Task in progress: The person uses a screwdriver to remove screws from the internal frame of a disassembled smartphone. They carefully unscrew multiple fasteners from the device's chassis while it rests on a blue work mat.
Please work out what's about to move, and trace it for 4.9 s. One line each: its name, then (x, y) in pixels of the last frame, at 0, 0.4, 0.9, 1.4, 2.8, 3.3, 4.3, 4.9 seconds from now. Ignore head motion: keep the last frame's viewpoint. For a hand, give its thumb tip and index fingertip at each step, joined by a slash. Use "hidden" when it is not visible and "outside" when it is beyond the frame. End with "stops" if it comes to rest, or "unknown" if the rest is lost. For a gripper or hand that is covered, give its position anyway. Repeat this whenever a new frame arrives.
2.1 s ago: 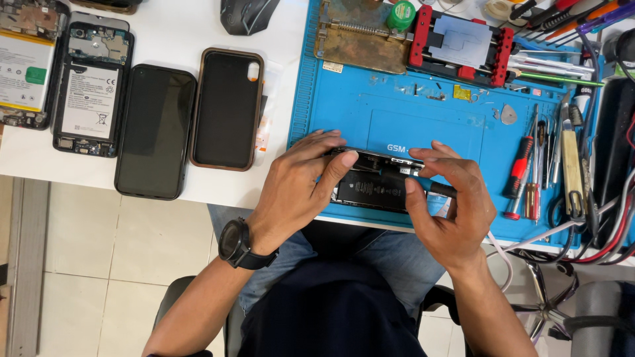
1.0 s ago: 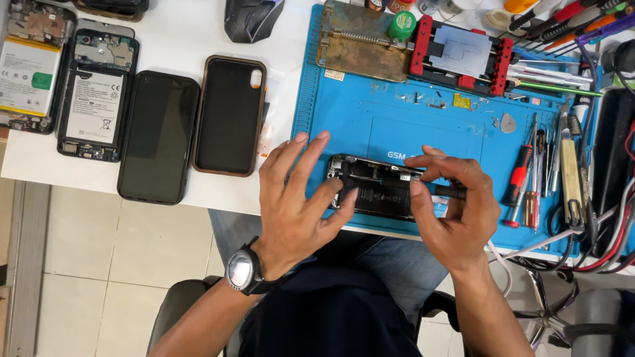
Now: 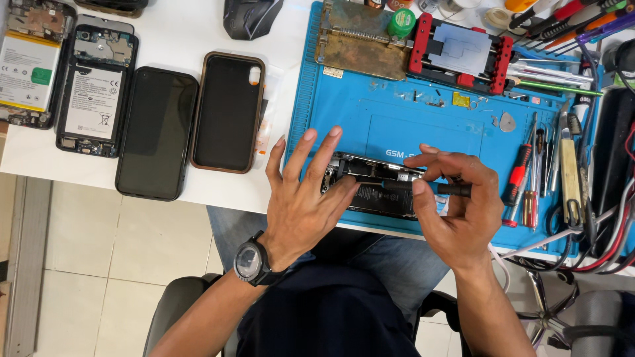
black and blue precision screwdriver: (415, 187) (414, 187) (413, 188) (414, 188) (414, 186) (415, 183) (415, 180) (399, 165)
opened smartphone with hinged screen: (375, 186) (375, 187) (374, 187) (375, 187) (373, 186) (373, 184) (368, 178) (365, 171)
left hand: (359, 176)/(348, 184) (358, 176)/(349, 183) (358, 175)/(349, 184) (360, 176)/(350, 185) (330, 161)/(325, 135) (311, 181)/(311, 176) (341, 152)/(362, 142) (341, 146)/(362, 140)
right hand: (419, 184)/(444, 162) (419, 185)/(444, 162) (418, 185)/(443, 162) (419, 185)/(442, 162) (419, 184)/(444, 161) (421, 180)/(446, 157) (407, 177)/(426, 160) (393, 163)/(407, 142)

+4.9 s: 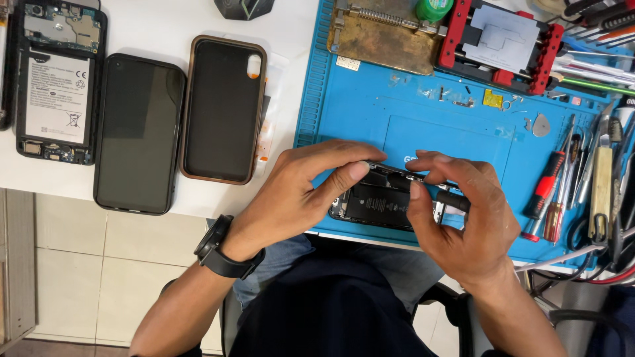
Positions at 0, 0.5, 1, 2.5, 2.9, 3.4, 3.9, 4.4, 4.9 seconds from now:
black and blue precision screwdriver: (427, 189) (425, 188) (424, 189) (404, 181) (400, 182) (394, 186) stops
opened smartphone with hinged screen: (386, 196) (384, 196) (382, 197) (379, 199) (377, 201) stops
right hand: (418, 185)/(439, 165) (416, 182)/(438, 163) (415, 181)/(435, 162) (400, 195)/(399, 154) (392, 192)/(385, 147) (396, 189)/(378, 156) (391, 189)/(384, 153) (381, 187)/(387, 149) (387, 197)/(378, 151)

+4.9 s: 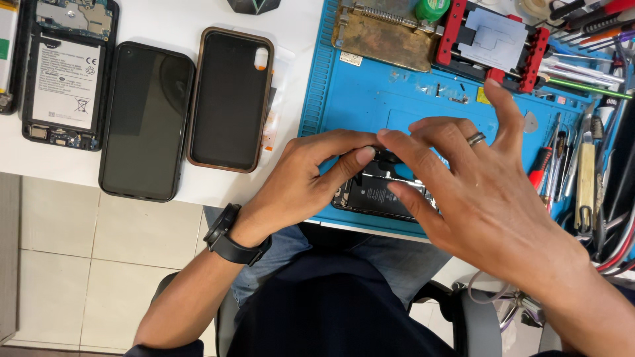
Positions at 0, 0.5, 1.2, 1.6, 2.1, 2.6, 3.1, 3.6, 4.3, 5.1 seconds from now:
black and blue precision screwdriver: (403, 171) (404, 175) (410, 176) (515, 253) (383, 215) (386, 216) (395, 228) (416, 177) (457, 82) (496, 155)
opened smartphone with hinged screen: (382, 187) (383, 188) (384, 190) (392, 191) (391, 190) (390, 190) (393, 188) (397, 193) (399, 193) (399, 199)
left hand: (368, 156)/(385, 141) (369, 157)/(385, 141) (369, 157)/(386, 147) (367, 159)/(386, 146) (366, 159)/(383, 144) (365, 159)/(382, 144) (366, 159)/(384, 144) (368, 160)/(386, 142) (367, 159)/(386, 144) (391, 177)/(394, 158)
right hand: (392, 182)/(384, 135) (396, 179)/(383, 135) (394, 182)/(391, 139) (465, 221)/(482, 224) (393, 217)/(366, 166) (397, 212)/(366, 166) (390, 216)/(371, 175) unknown

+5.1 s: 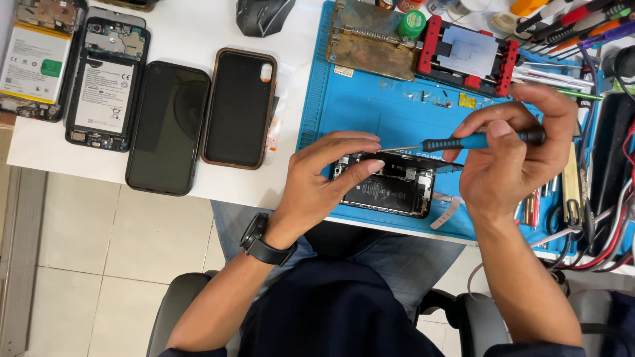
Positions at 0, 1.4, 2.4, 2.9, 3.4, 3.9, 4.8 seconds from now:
black and blue precision screwdriver: (466, 143) (465, 144) (424, 183) (415, 177) (412, 176) (408, 175) (382, 168)
opened smartphone with hinged screen: (385, 184) (384, 183) (379, 182) (375, 181) (374, 180) stops
left hand: (377, 166)/(379, 149) (376, 162)/(378, 152) (360, 146)/(373, 142) stops
right hand: (503, 122)/(516, 97) (497, 121)/(510, 98) (417, 181)/(419, 163) (404, 171)/(405, 151) (401, 172)/(401, 148) (394, 169)/(396, 144) (373, 179)/(366, 137)

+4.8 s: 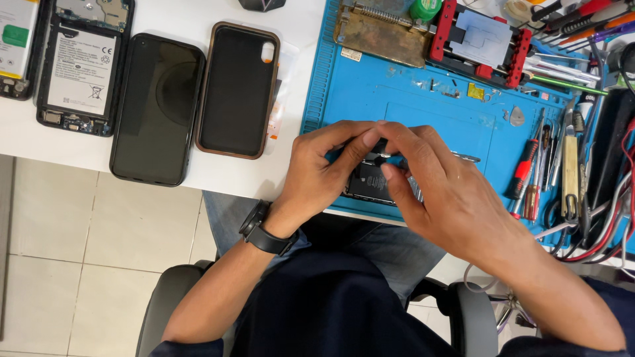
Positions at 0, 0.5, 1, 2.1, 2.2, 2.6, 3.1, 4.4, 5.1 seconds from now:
black and blue precision screwdriver: (397, 161) (396, 156) (398, 154) (401, 156) (401, 156) (414, 157) (419, 165) (412, 152) (403, 151)
right hand: (386, 172)/(381, 127) (399, 171)/(379, 125) (389, 161)/(378, 125) (392, 164)/(372, 121) (391, 167)/(372, 121) (416, 174)/(401, 118) (408, 175)/(408, 137) (400, 161)/(403, 124) (392, 154)/(394, 113)

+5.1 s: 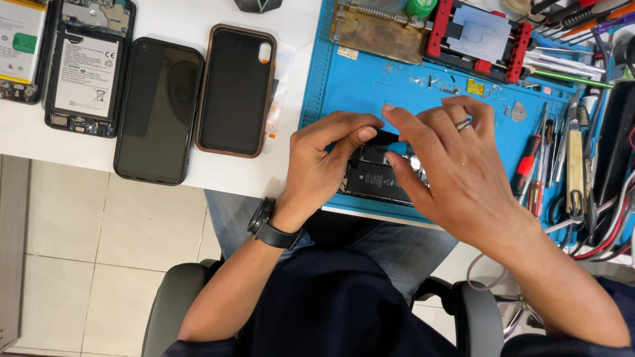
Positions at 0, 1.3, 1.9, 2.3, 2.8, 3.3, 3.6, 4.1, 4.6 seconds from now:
black and blue precision screwdriver: (399, 148) (397, 144) (397, 144) (396, 145) (398, 145) (457, 56) (433, 56) (472, 59) (465, 89)
left hand: (371, 130)/(381, 123) (371, 129)/(381, 125) (370, 130)/(380, 126) (370, 129)/(379, 126) (370, 129)/(380, 126) (370, 136)/(380, 127) (368, 136)/(378, 127) (370, 133)/(365, 113) (370, 135)/(373, 117)
right hand: (389, 151)/(389, 111) (386, 148)/(382, 105) (381, 148)/(383, 102) (382, 147)/(382, 104) (391, 149)/(387, 106) (452, 51)/(486, 10) (430, 46)/(458, 6) (473, 47)/outside (479, 64)/(517, 30)

